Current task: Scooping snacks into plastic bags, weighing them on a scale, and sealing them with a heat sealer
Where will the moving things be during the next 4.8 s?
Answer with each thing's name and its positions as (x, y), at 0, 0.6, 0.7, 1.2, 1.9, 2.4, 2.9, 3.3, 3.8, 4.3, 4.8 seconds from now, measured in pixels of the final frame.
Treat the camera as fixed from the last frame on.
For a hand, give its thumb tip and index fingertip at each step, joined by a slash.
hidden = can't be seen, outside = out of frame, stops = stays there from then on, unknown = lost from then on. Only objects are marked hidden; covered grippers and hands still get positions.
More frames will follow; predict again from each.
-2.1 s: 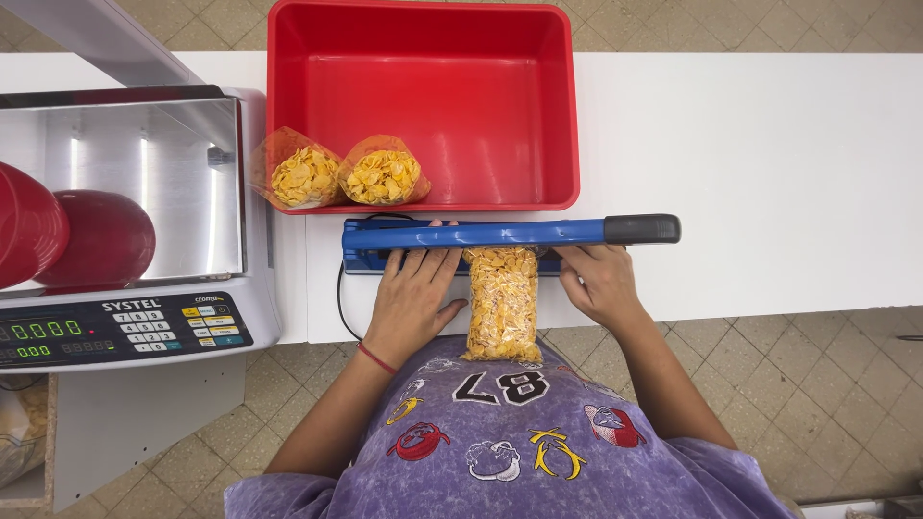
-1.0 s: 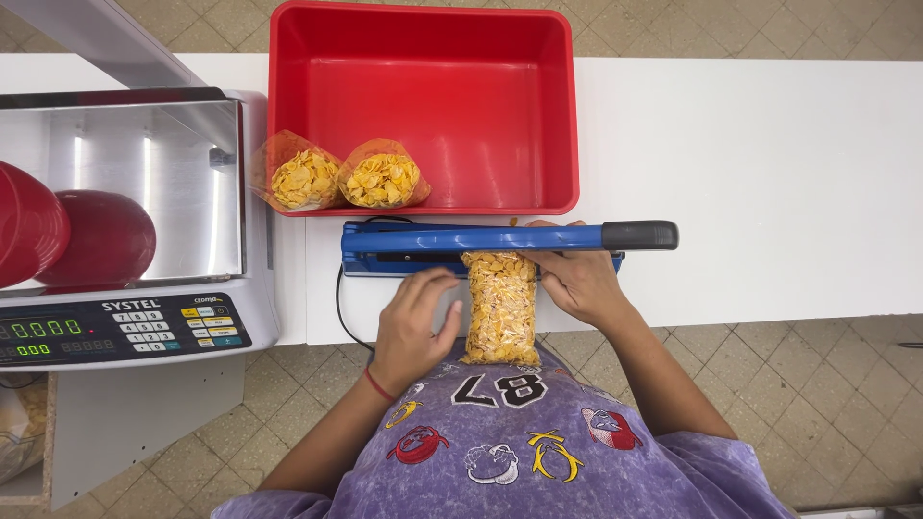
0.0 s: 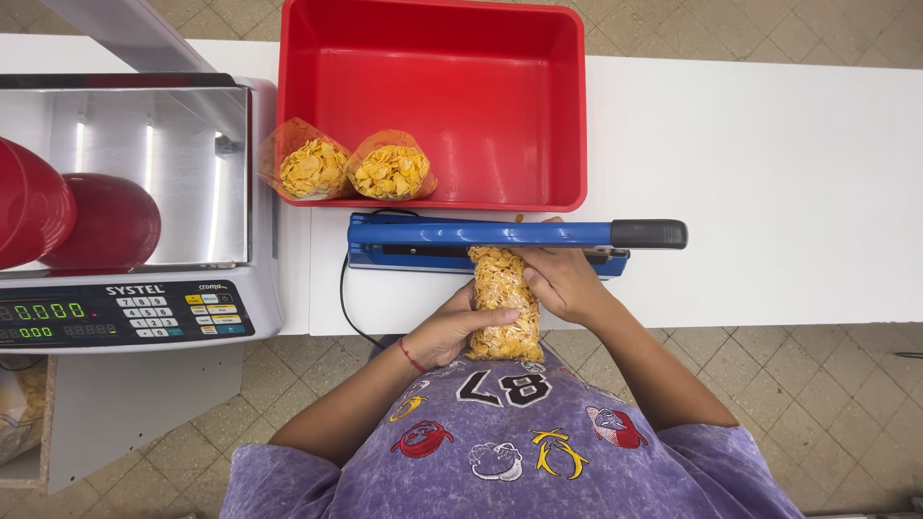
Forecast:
right hand: (530, 272)/(503, 249) (510, 269)/(491, 243) (503, 267)/(487, 245) (497, 280)/(473, 253) (515, 262)/(498, 234) (534, 244)/(544, 224) (556, 232)/(557, 227) (517, 272)/(490, 245) (508, 273)/(480, 245) (520, 276)/(489, 248) (500, 277)/(469, 250)

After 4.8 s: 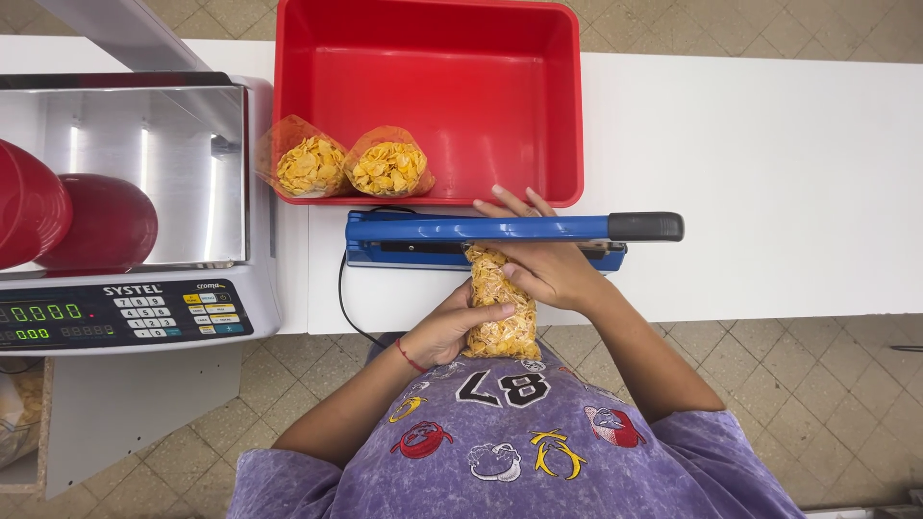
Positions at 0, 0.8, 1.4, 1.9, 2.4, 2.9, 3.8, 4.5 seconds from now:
right hand: (500, 269)/(469, 243) (545, 267)/(516, 242) (509, 269)/(478, 232) (693, 239)/(672, 192) (607, 213)/(609, 217) (600, 218)/(590, 228) stops

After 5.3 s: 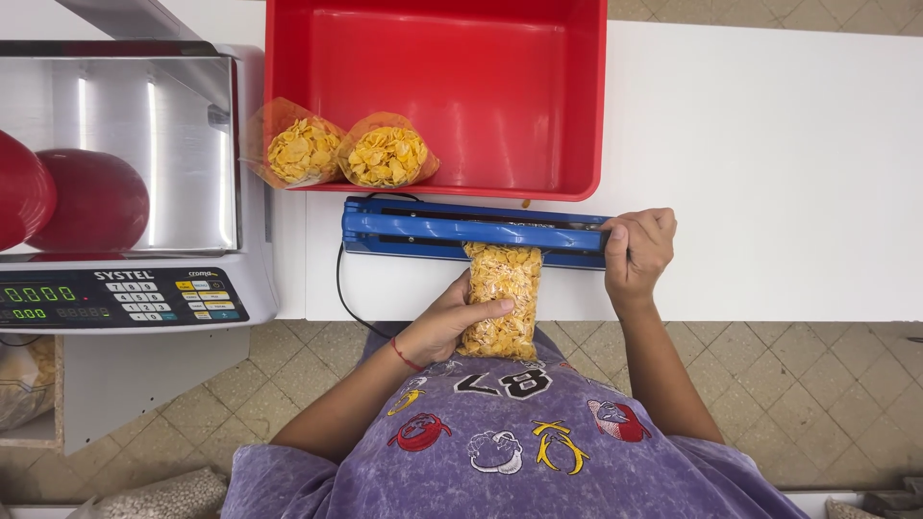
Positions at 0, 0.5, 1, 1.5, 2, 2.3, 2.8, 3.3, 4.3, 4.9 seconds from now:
right hand: (620, 223)/(600, 235) (622, 224)/(600, 236) (622, 224)/(600, 236) (629, 221)/(609, 232) (686, 239)/(647, 211) (555, 274)/(543, 242) (556, 276)/(544, 244) (532, 278)/(515, 241) (488, 271)/(458, 241) (504, 259)/(480, 226)

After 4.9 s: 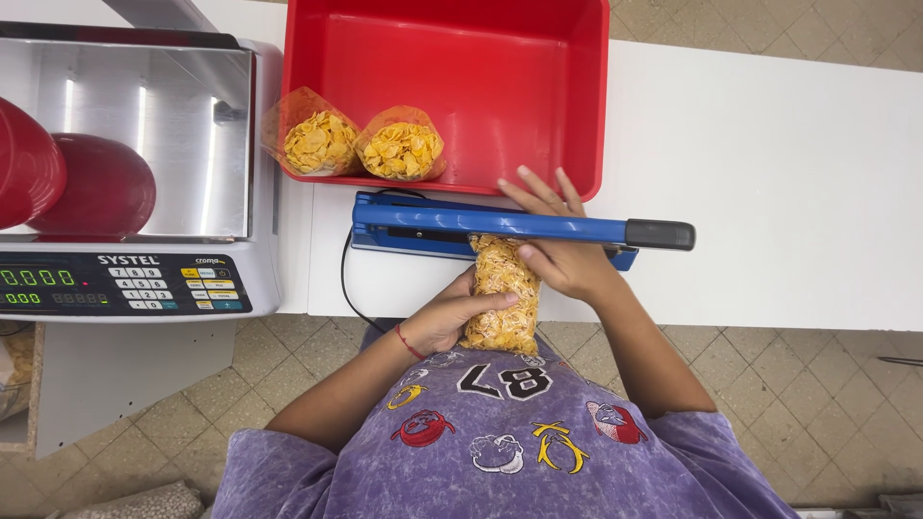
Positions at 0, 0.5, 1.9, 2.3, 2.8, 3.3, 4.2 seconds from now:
clear bag of cornflakes: (503, 290) (505, 289) (504, 292) (504, 292) (504, 292) (505, 293) (519, 307)
left hand: (521, 298)/(515, 265) (519, 298)/(513, 266) (519, 297)/(512, 267) (521, 299)/(514, 267) (520, 299)/(514, 269) (514, 302)/(513, 270) (522, 348)/(526, 277)
right hand: (516, 248)/(492, 218) (568, 261)/(537, 239) (504, 277)/(469, 236) (565, 235)/(564, 215) (556, 232)/(561, 224) (550, 236)/(561, 219) (567, 275)/(565, 270)

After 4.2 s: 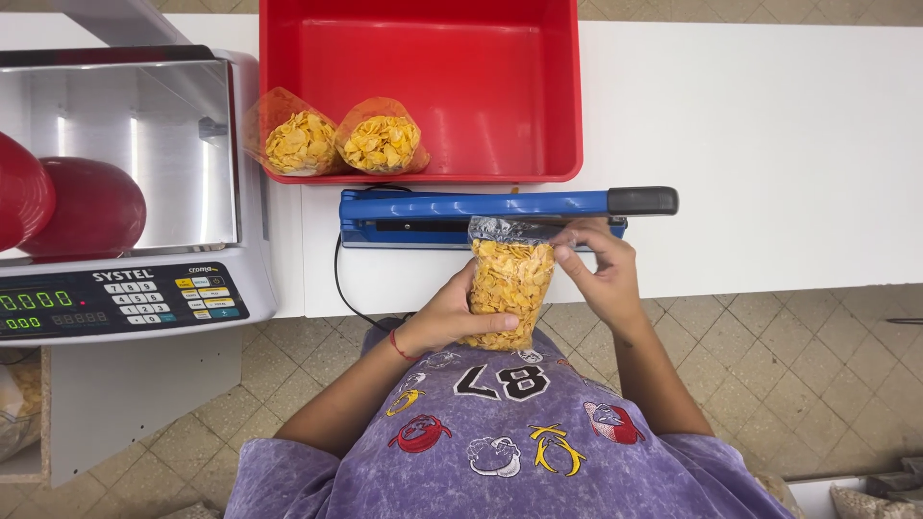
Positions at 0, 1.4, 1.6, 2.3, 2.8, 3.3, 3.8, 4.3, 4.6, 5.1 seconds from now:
clear bag of cornflakes: (509, 285) (495, 258) (496, 258) (494, 260) (493, 260) (492, 259) (494, 267) (496, 279) (498, 283) (528, 70)
left hand: (515, 324)/(515, 256) (471, 231)/(477, 224) (471, 232)/(479, 227) (470, 245)/(480, 242) (474, 245)/(477, 240) (459, 234)/(471, 230) (454, 243)/(459, 212) (485, 278)/(483, 280) (465, 301)/(445, 296) (420, 300)/(420, 307)
right hand: (553, 248)/(552, 244) (550, 231)/(540, 240) (551, 231)/(542, 237) (537, 245)/(536, 243) (538, 241)/(537, 242) (542, 236)/(549, 228) (549, 240)/(559, 225) (507, 283)/(508, 278) (517, 286)/(522, 287) (551, 21)/(572, 17)

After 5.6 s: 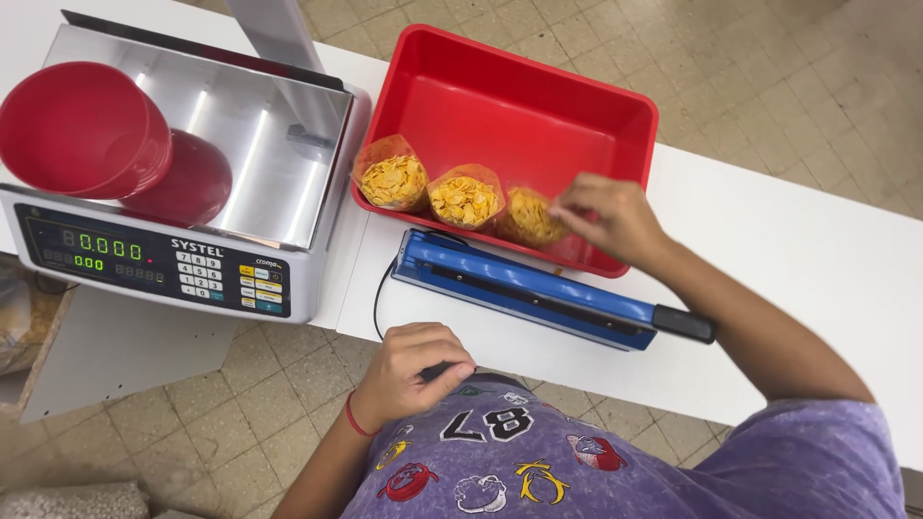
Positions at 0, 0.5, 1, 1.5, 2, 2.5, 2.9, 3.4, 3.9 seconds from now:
left hand: (474, 362)/(477, 369) (502, 376)/(502, 381) (387, 425)/(386, 418) outside outside outside outside outside outside
right hand: (550, 213)/(554, 210) (588, 200)/(562, 199) (683, 446)/(669, 425) (43, 463)/(71, 466) outside outside outside outside outside

